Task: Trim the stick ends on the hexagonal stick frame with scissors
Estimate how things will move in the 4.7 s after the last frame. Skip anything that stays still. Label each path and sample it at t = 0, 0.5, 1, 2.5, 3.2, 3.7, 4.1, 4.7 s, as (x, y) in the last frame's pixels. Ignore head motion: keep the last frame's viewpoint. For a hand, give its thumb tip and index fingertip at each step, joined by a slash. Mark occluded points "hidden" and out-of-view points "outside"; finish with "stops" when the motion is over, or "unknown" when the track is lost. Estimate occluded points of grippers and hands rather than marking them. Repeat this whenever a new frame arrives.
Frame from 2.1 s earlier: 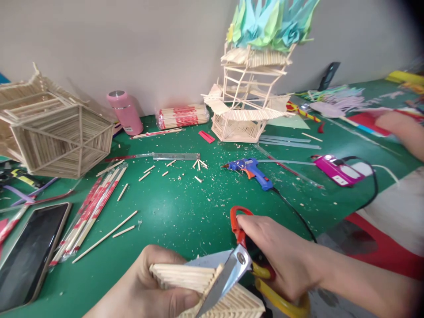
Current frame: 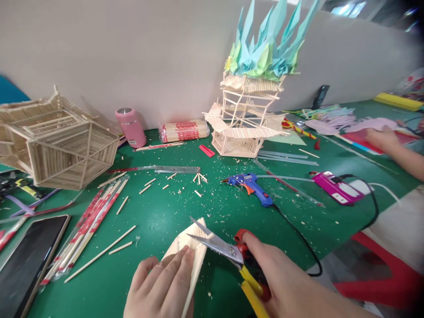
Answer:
hexagonal wooden stick panel: (189, 256) (192, 262) (190, 267) hidden (188, 286) (192, 276) (202, 218) (189, 227)
large scissors with red and yellow handles: (238, 256) (241, 257) (241, 258) (246, 267) (237, 223) (226, 215) (247, 201) (258, 212)
right hand: (252, 285)/(241, 267) (248, 290)/(235, 265) (250, 289)/(242, 266) (265, 297)/(246, 273) (240, 239)/(241, 230) (220, 245)/(225, 231) (228, 215)/(225, 213) (236, 218)/(238, 215)

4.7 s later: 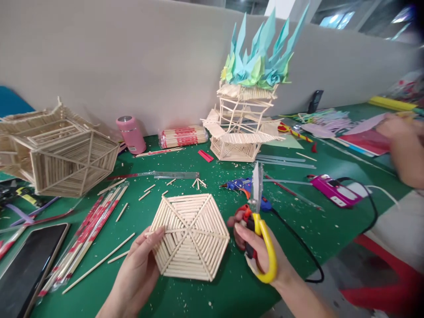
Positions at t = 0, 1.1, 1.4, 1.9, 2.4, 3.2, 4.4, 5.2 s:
hexagonal wooden stick panel: (188, 234) (190, 279) (189, 283) (191, 291) (196, 295) (191, 279) (193, 304) (182, 275)
large scissors with red and yellow handles: (256, 218) (235, 237) (235, 241) (227, 217) (218, 208) (232, 210) (214, 228) (223, 217)
left hand: (171, 227)/(171, 225) (180, 241)/(185, 234) (178, 243)/(183, 232) (182, 248)/(187, 236) (186, 246)/(188, 234) (179, 240)/(181, 228) (192, 248)/(198, 249) (184, 227)/(186, 222)
right hand: (234, 225)/(236, 221) (222, 262)/(224, 249) (222, 265)/(223, 253) (214, 242)/(220, 232) (203, 231)/(208, 222) (221, 231)/(228, 225) (201, 255)/(209, 243) (213, 237)/(219, 227)

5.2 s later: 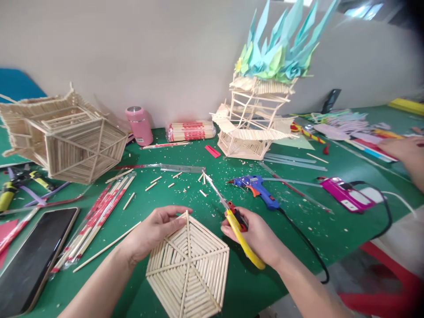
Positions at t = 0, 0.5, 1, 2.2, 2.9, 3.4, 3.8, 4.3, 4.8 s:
hexagonal wooden stick panel: (189, 263) (182, 261) (182, 262) (187, 270) (198, 294) (199, 289) (198, 282) (205, 236) (213, 230)
large scissors with red and yellow handles: (229, 211) (225, 211) (221, 216) (231, 232) (239, 257) (244, 255) (242, 252) (239, 216) (254, 210)
left hand: (192, 218)/(193, 213) (187, 218)/(191, 213) (186, 219)/(190, 215) (192, 227)/(195, 226) (201, 248)/(210, 249) (204, 246)/(202, 263) (204, 241)/(200, 260) (210, 218)/(213, 208) unknown
right hand: (219, 230)/(224, 221) (219, 230)/(223, 221) (221, 234)/(221, 224) (228, 251)/(232, 238) (250, 278)/(239, 262) (252, 284)/(246, 258) (249, 279)/(242, 254) (217, 237)/(220, 215) (229, 221)/(225, 210)

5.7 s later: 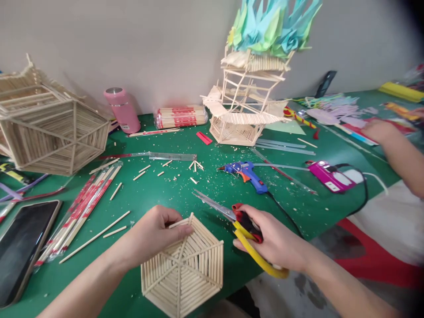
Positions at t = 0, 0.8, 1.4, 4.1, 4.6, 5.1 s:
hexagonal wooden stick panel: (182, 264) (182, 278) (183, 282) hidden (186, 284) (189, 288)
large scissors with red and yellow handles: (235, 220) (246, 246) (247, 247) (249, 262) (241, 254) (239, 257)
left hand: (195, 225)/(174, 238) (192, 240)/(173, 252) (194, 242)/(175, 256) unknown
right hand: (233, 240)/(239, 228) (252, 266)/(243, 241) (255, 273)/(245, 242) (276, 281)/(254, 257) (263, 273)/(247, 255) (255, 278)/(242, 252)

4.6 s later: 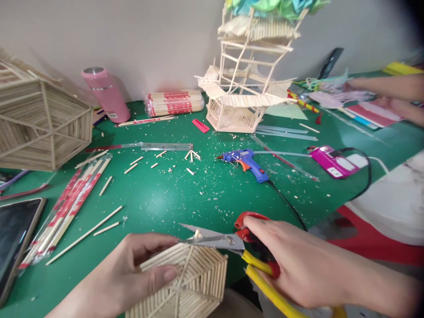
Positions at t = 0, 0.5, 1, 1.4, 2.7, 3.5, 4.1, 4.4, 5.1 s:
hexagonal wooden stick panel: (182, 284) (185, 288) (185, 287) (187, 289) (191, 297) (188, 295) (188, 291) stops
large scissors with red and yellow handles: (241, 246) (239, 249) (238, 249) (240, 250) (240, 248) (231, 245) stops
left hand: (182, 266)/(190, 249) (188, 266)/(199, 271) (190, 270)/(200, 276) (187, 271)/(198, 264) (191, 275)/(191, 300) (186, 274)/(189, 294) (182, 276)/(188, 288) (180, 274)/(190, 283) (182, 275)/(185, 284)
right hand: (265, 265)/(248, 246) (256, 270)/(242, 244) (264, 266)/(245, 245) (263, 264)/(244, 244) (257, 262)/(245, 243) (243, 255)/(231, 234) (264, 249)/(227, 216) (240, 218)/(225, 218) (242, 209)/(232, 218)

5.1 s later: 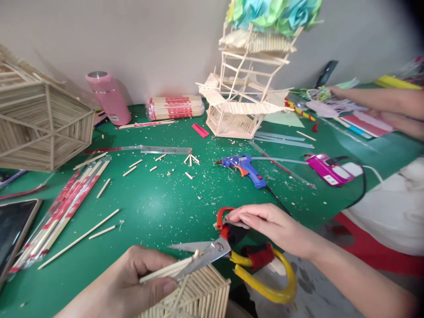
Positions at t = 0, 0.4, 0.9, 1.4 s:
right hand: (240, 215)/(229, 224) (234, 231)/(222, 226) (235, 235)/(221, 232) (259, 280)/(222, 229)

